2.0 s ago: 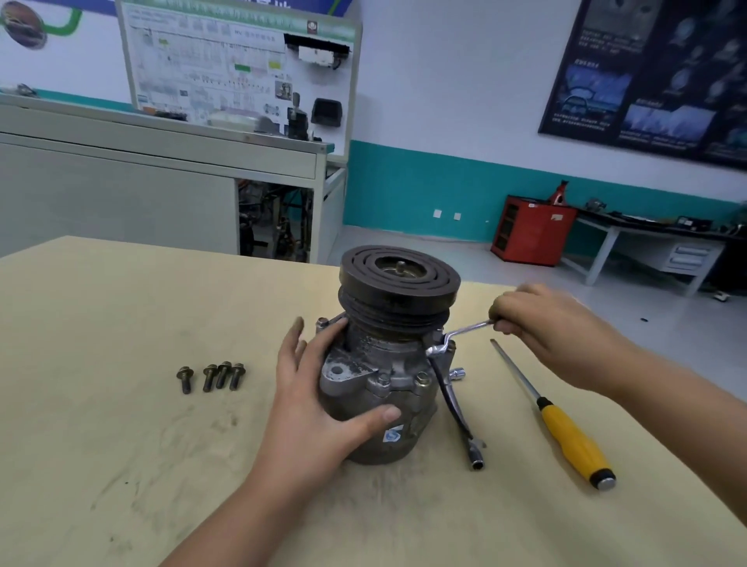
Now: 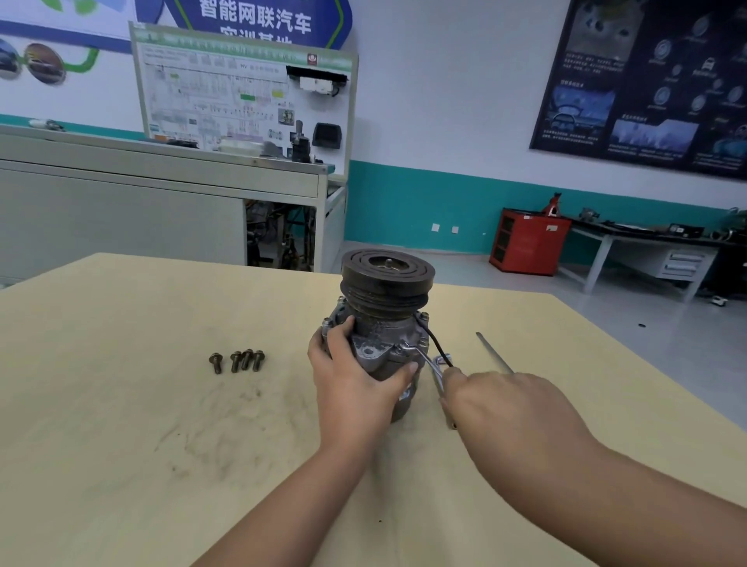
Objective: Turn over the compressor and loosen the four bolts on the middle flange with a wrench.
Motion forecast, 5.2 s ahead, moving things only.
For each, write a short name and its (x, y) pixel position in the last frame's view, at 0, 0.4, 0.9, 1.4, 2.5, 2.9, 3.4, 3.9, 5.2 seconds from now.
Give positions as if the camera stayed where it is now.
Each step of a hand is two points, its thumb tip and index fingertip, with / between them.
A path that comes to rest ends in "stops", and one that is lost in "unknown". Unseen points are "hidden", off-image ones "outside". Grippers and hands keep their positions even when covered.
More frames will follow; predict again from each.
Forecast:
double-ended ring wrench: (448, 388) (455, 387) (466, 370) (451, 375) (456, 350) (451, 362) (429, 362) (429, 355) (411, 352)
left hand: (415, 364)/(355, 316) (414, 365)/(355, 314) (420, 371)/(357, 315) (412, 371)/(359, 315) (410, 376)/(364, 315) (409, 376)/(358, 314) (413, 367)/(353, 305) (394, 378)/(390, 335) (387, 365)/(391, 341)
right hand: (456, 390)/(438, 394) (461, 386)/(447, 404) (457, 364)/(467, 405) (468, 383)/(455, 384) (443, 340)/(462, 360) (468, 366)/(439, 357) (430, 376)/(411, 375) (442, 361)/(426, 329) (425, 359)/(404, 332)

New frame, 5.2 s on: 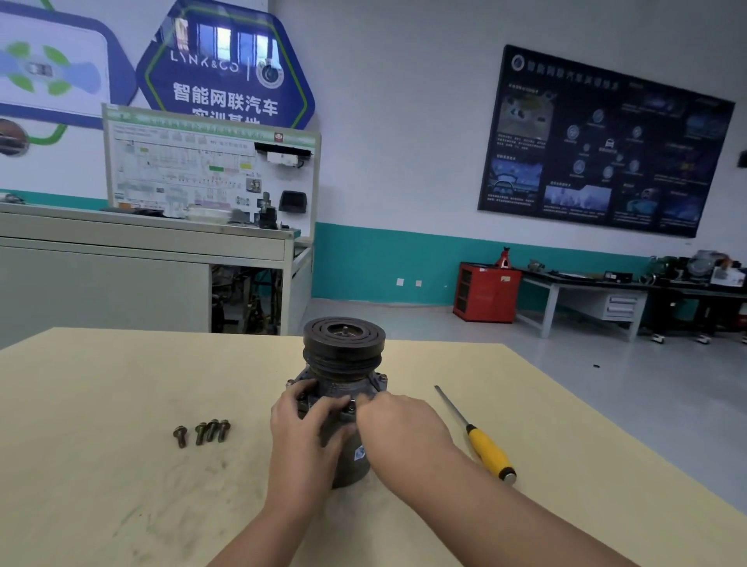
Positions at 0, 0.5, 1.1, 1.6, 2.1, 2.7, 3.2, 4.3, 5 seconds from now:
double-ended ring wrench: (366, 410) (425, 458) (384, 405) (387, 412) (405, 422) (406, 409) (407, 431) (396, 388) (445, 458)
left hand: (348, 424)/(350, 401) (365, 454)/(312, 374) (372, 440)/(309, 377) (373, 437)/(308, 377) (374, 437)/(310, 377) (373, 439)/(314, 379) (373, 438)/(312, 378) (373, 435)/(314, 378) (366, 438)/(311, 378)
right hand: (378, 415)/(360, 392) (399, 439)/(396, 432) (364, 397)/(385, 415) (364, 401)/(379, 413) (382, 414)/(370, 409) (388, 419)/(372, 404) (402, 456)/(409, 437) (364, 390)/(390, 407) (435, 435)/(439, 447)

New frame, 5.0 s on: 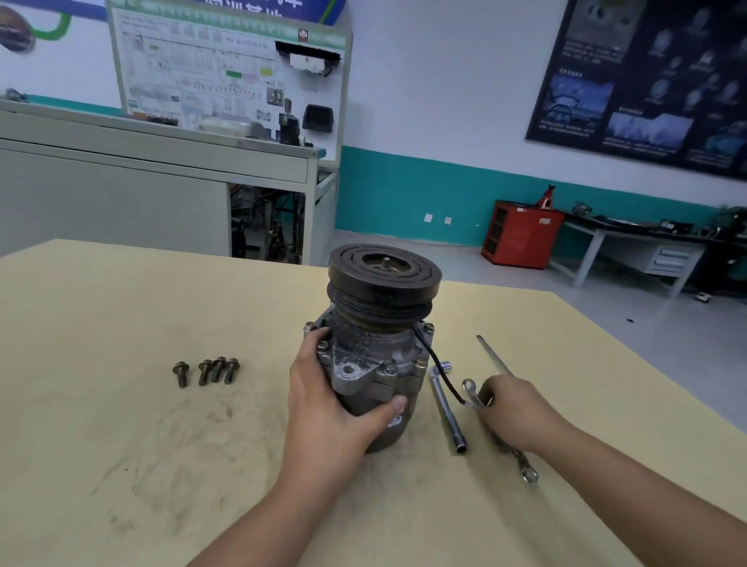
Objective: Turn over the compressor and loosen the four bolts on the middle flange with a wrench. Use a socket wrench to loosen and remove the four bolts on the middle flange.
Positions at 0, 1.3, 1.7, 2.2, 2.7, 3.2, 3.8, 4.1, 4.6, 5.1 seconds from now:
double-ended ring wrench: (497, 430) (482, 449) stops
L-shaped chrome socket wrench: (446, 408) (527, 316) (478, 371) (473, 385) (463, 370) (459, 372) (478, 366) (466, 345) (481, 386) (449, 403)
right hand: (482, 398)/(486, 412) (530, 313)/(511, 336) (472, 354)/(481, 401) (460, 369)/(486, 417) (470, 370)/(467, 381) (464, 375)/(461, 384) (443, 354)/(491, 396) (437, 335)/(475, 363) (437, 360)/(444, 392) (402, 362)/(411, 395)

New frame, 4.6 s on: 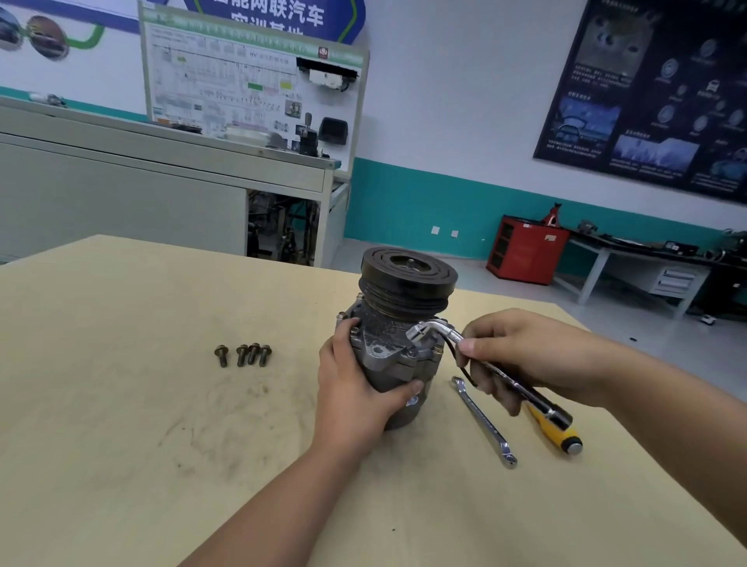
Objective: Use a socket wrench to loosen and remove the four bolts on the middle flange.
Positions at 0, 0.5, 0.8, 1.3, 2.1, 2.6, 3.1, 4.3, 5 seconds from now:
L-shaped chrome socket wrench: (489, 366) (463, 376) (460, 383) (419, 372) (476, 372) (468, 376) (476, 380) (488, 298) (428, 256)
left hand: (418, 387)/(362, 315) (418, 387)/(363, 314) (417, 389)/(363, 314) (415, 382)/(360, 315) (440, 386)/(373, 297) (417, 342)/(412, 331) (426, 364)/(398, 320) (409, 369)/(355, 306) (385, 383)/(344, 293)
right hand: (453, 343)/(458, 370) (425, 342)/(432, 368) (421, 346)/(434, 369) (400, 337)/(405, 358) (429, 328)/(438, 351) (424, 327)/(427, 365) (426, 350)/(441, 370) (462, 292)/(467, 286) (420, 224)/(439, 198)

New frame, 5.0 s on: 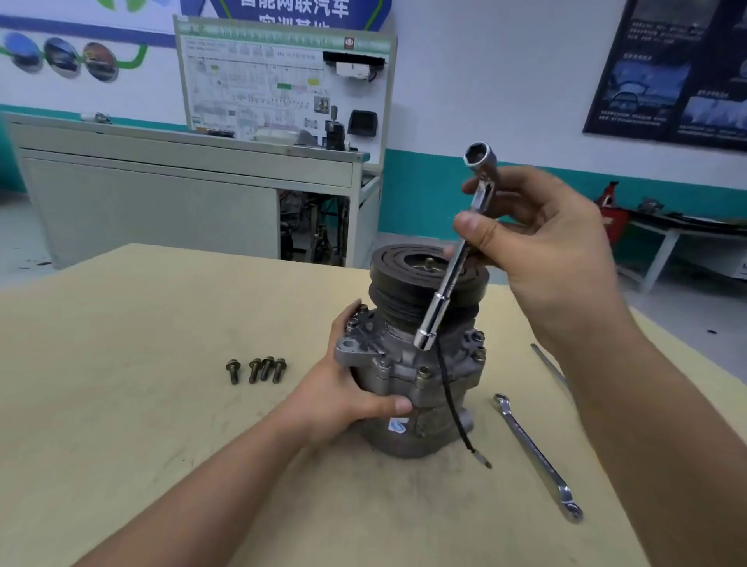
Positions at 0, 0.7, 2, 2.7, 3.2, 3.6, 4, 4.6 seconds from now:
L-shaped chrome socket wrench: (456, 257) (393, 267) stops
left hand: (411, 410)/(362, 300) (412, 405)/(362, 303) (400, 272)/(407, 248) (403, 284)/(406, 271) (406, 286)/(417, 264) (401, 298)/(411, 278) (403, 294)/(392, 285) (394, 285)/(417, 266)
right hand: (446, 215)/(469, 179) (367, 233)/(385, 202) (385, 244)/(389, 225) (376, 246)/(393, 248) (375, 237)/(396, 243) (389, 239)/(378, 238) (372, 257)/(396, 254) (386, 247)/(383, 250)

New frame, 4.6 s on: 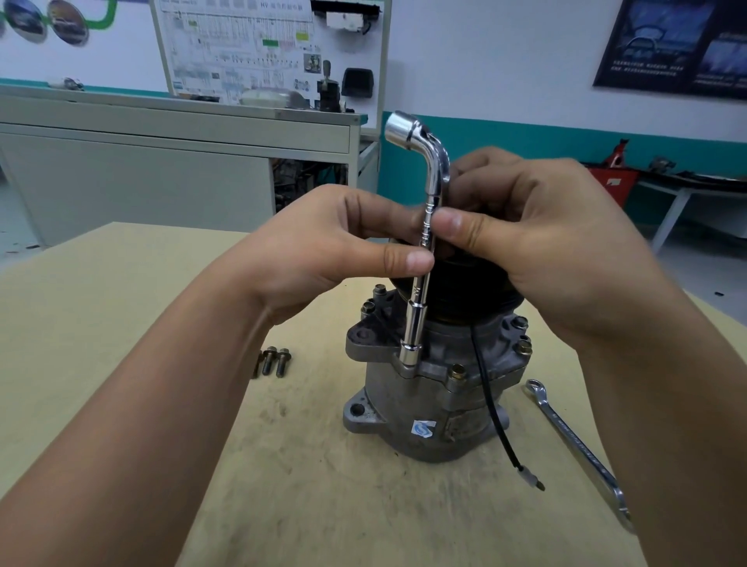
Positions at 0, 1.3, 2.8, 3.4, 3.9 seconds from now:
left hand: (427, 268)/(458, 242) (425, 271)/(432, 262) (434, 291)/(410, 266) (418, 266)/(419, 258) (435, 274)/(426, 258)
right hand: (415, 218)/(412, 221) (415, 213)/(410, 209) (395, 222)/(421, 220) (408, 219)/(407, 205) (409, 209)/(416, 205)

